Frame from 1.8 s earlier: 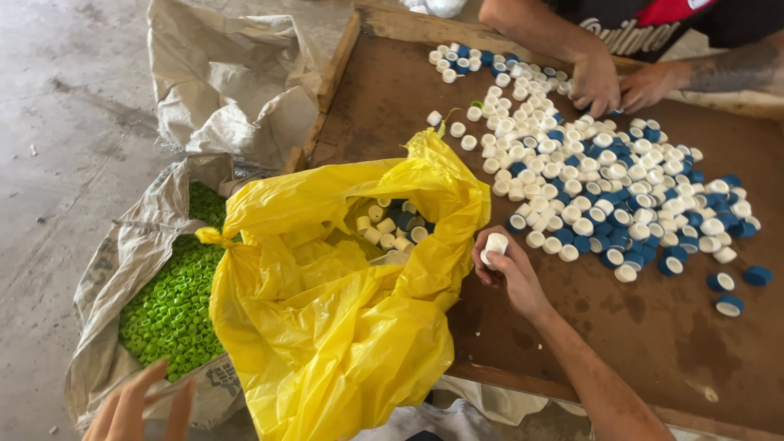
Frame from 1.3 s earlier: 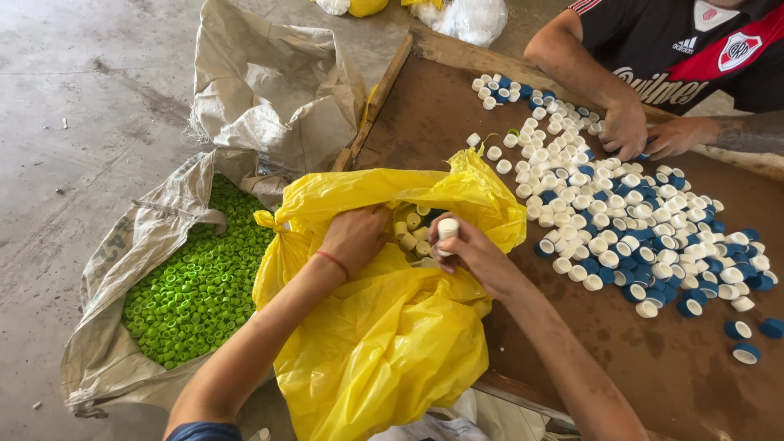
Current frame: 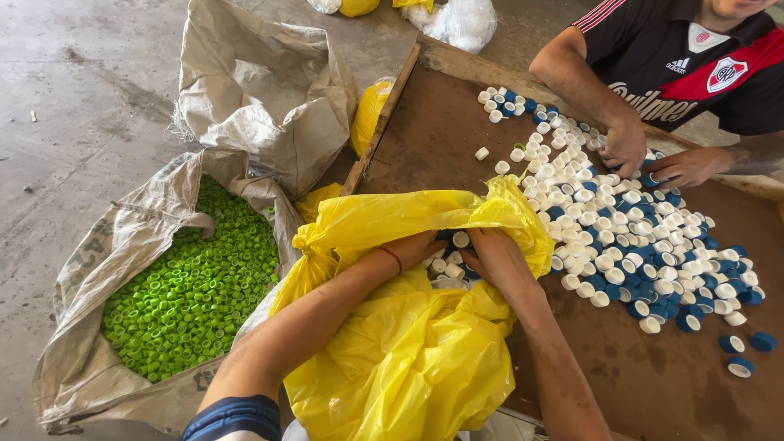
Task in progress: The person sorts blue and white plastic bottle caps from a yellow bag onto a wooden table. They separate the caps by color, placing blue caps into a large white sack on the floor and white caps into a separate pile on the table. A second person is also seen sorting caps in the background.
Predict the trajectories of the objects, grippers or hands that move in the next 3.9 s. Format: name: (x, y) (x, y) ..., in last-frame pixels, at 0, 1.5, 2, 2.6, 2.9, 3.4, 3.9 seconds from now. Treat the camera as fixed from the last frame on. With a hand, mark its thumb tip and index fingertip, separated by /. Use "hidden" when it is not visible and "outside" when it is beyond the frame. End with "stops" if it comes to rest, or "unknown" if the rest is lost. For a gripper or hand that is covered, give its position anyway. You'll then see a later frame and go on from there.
left hand: (447, 225)/(445, 235) (463, 256)/(465, 231) (469, 235)/(471, 233) (456, 232)/(458, 242) (457, 242)/(456, 253) (464, 243)/(455, 266) (486, 288)/(468, 286)
right hand: (462, 254)/(462, 221) (482, 220)/(482, 239) (496, 205)/(494, 218) (455, 255)/(484, 246) (459, 271)/(492, 250) (450, 262)/(483, 256) (476, 285)/(489, 242)

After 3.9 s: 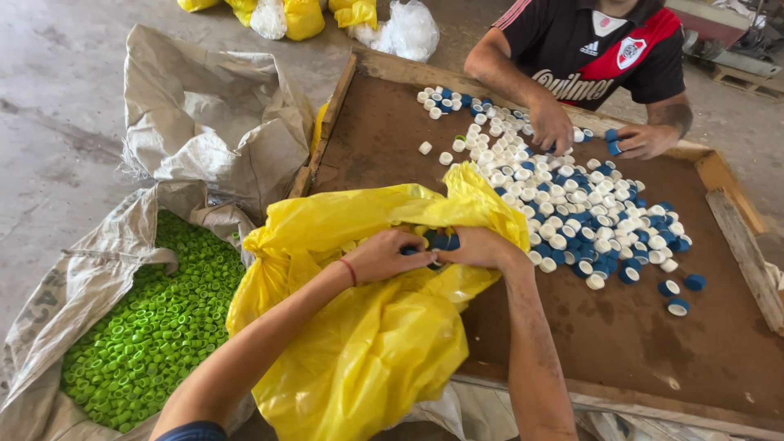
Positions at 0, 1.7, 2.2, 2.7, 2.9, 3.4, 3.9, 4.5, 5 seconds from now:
yellow plastic bag: (368, 300) hidden hidden hidden hidden hidden hidden hidden (337, 267)
handful of blue caps: (446, 241) hidden outside outside outside hidden hidden hidden hidden
handful of blue caps: (414, 250) outside outside outside outside outside outside hidden hidden
left hand: (435, 261)/(420, 265) outside outside outside outside outside outside outside outside

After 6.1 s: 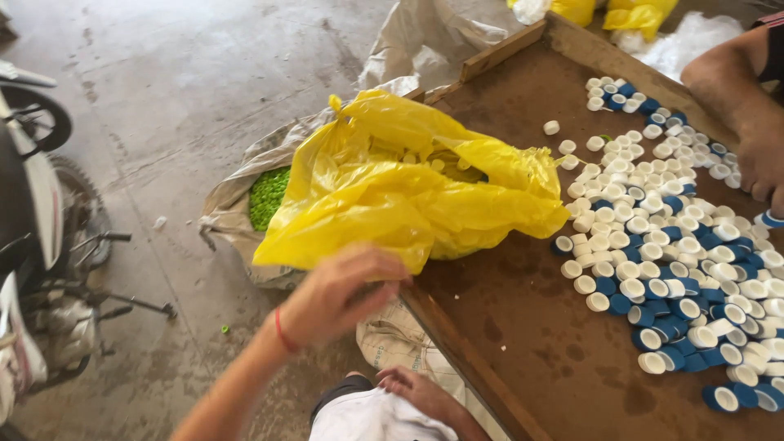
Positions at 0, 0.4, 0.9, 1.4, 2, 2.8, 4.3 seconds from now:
yellow plastic bag: (404, 184) (402, 210) (399, 219) (399, 200) (386, 168) (386, 168) (391, 175)
crumpled plastic wrapper with label: hidden (455, 220) (455, 220) (458, 202) (461, 178) (487, 175) hidden
left hand: (395, 287)/(407, 282) (435, 266)/(467, 240) (440, 187)/(445, 181) (414, 199)/(418, 197) (448, 146)/(460, 124) (444, 167)/(445, 171) (392, 221)/(410, 239)
right hand: (385, 382)/(378, 381) (441, 317)/(419, 309) (452, 217)/(462, 192) (483, 199)/(486, 192) (469, 190)/(480, 183) (472, 190)/(485, 187) (402, 229)/(403, 235)

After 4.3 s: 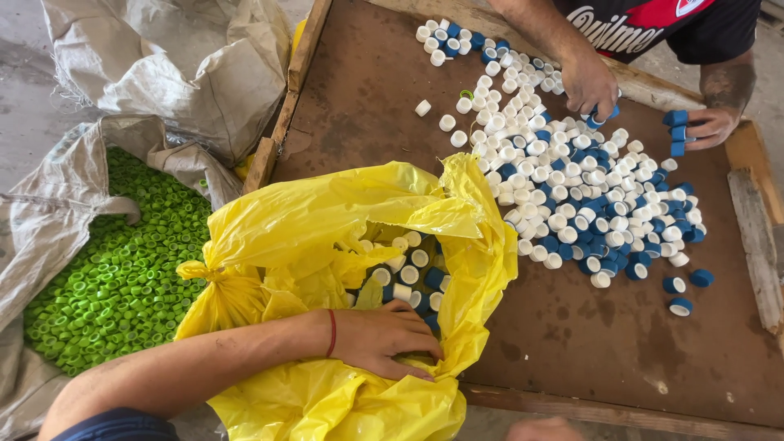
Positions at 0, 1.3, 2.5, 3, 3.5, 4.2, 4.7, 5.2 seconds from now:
yellow plastic bag: (349, 300) (352, 303) (355, 310) (353, 314) (366, 292) (350, 316) (358, 310) (358, 300)
clear plastic cap: hidden (445, 258) hidden (471, 270) hidden hidden hidden hidden
left hand: (426, 380)/(437, 365) (412, 295)/(418, 283) (406, 313)/(422, 299) (407, 304)/(421, 300) (416, 311)/(432, 307) (411, 306)/(427, 302) (408, 308)/(424, 313) (418, 322)/(437, 312)
right hand: outside (449, 258)/(441, 249) (454, 313)/(450, 304) (483, 295)/(464, 264) (437, 12)/outside (431, 318)/(415, 297) (439, 268)/(435, 248) (433, 298)/(420, 263)

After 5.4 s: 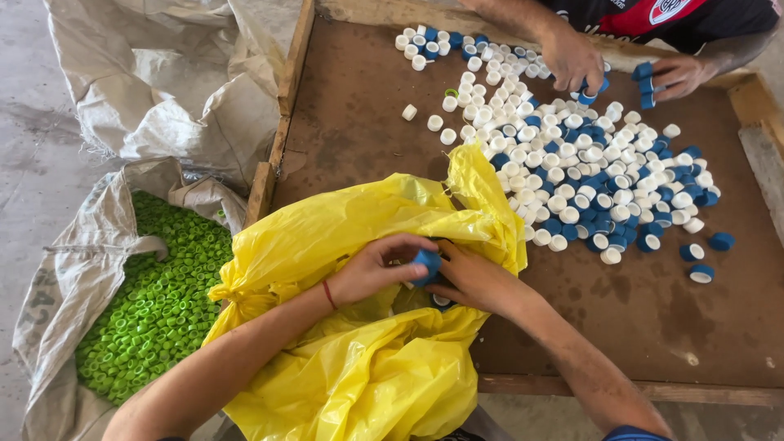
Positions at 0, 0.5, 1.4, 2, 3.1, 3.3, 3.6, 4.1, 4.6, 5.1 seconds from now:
handful of blue caps: (424, 266) (410, 270) (407, 275) (410, 287) (405, 279) (403, 277) (403, 274) (403, 276) (403, 279) (406, 281)
handful of blue caps: hidden hidden hidden hidden (463, 249) (468, 237) (455, 236) (449, 252) (447, 263) (446, 275)
left hand: (423, 271)/(436, 243) (412, 241)/(430, 244) (418, 249)/(430, 260) (423, 270)/(436, 277) (413, 256)/(433, 273) (410, 253)/(429, 269) (408, 249)/(427, 264) (407, 251)/(427, 269) (406, 256)/(424, 274) (414, 257)/(433, 274)
right hand: (428, 289)/(418, 257) (434, 290)/(426, 264) (451, 258)/(443, 250) (470, 233)/(476, 214) (460, 255)/(459, 217) (485, 244)/(454, 207) (475, 236)/(445, 208) (466, 233)/(440, 216) (424, 250)/(441, 238) (425, 253)/(439, 237)

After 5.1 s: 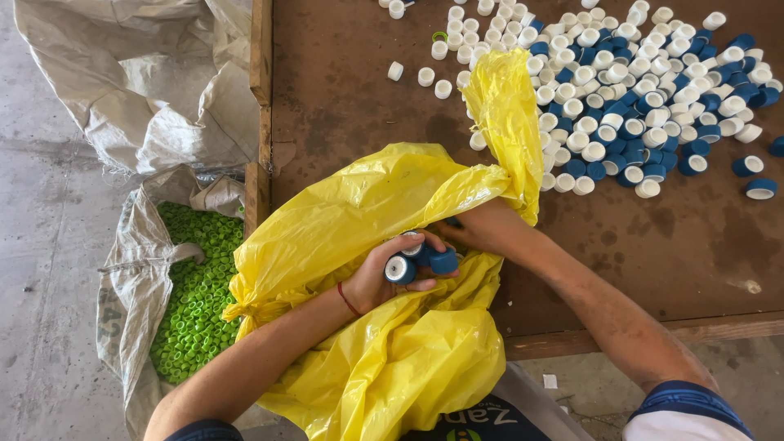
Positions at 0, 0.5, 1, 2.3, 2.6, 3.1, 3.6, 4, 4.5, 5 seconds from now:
yellow plastic bag: (380, 288) (375, 277) (402, 279) hidden hidden hidden hidden hidden hidden hidden
handful of blue caps: (418, 260) (413, 253) (401, 291) outside outside outside outside outside outside hidden
handful of blue caps: (463, 242) (464, 254) (483, 256) outside outside outside hidden hidden hidden hidden
left hand: (422, 234)/(446, 247) (422, 227)/(441, 241) (409, 261)/(429, 273) outside outside outside outside outside outside (708, 358)/(677, 371)
right hand: (436, 223)/(449, 203) (454, 264)/(450, 248) (479, 262)/(474, 247) outside outside outside outside outside outside outside

